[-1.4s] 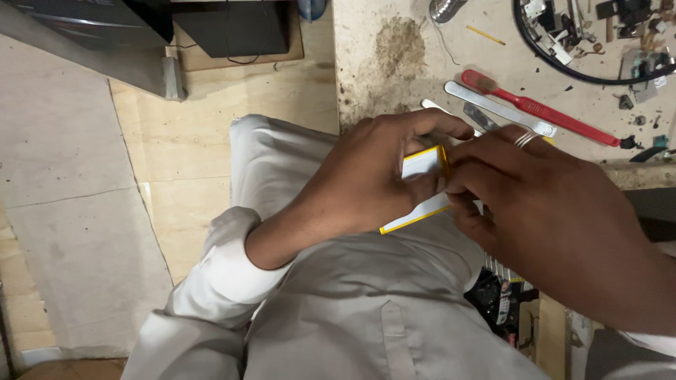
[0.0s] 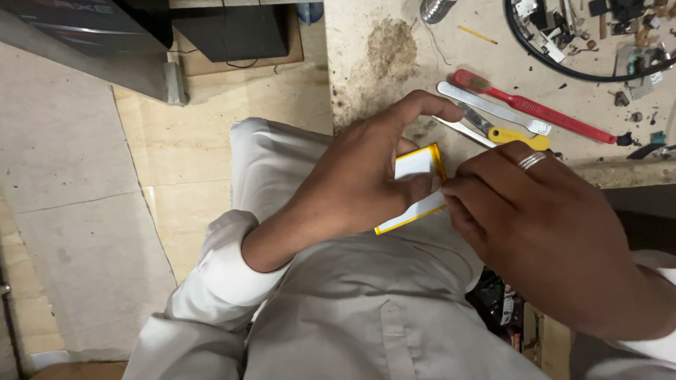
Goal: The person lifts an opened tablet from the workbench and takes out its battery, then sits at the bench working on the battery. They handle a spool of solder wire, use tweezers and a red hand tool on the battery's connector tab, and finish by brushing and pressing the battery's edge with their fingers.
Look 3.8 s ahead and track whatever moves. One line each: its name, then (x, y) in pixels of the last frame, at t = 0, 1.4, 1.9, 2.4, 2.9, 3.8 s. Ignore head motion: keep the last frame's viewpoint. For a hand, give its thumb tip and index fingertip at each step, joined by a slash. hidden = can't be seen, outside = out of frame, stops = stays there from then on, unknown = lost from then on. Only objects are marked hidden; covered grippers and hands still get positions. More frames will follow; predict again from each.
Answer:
right hand: (456, 213)/(460, 196) (451, 206)/(457, 187) (453, 203)/(459, 192) (454, 201)/(462, 181) (455, 191)/(465, 170) (441, 180)/(456, 171)

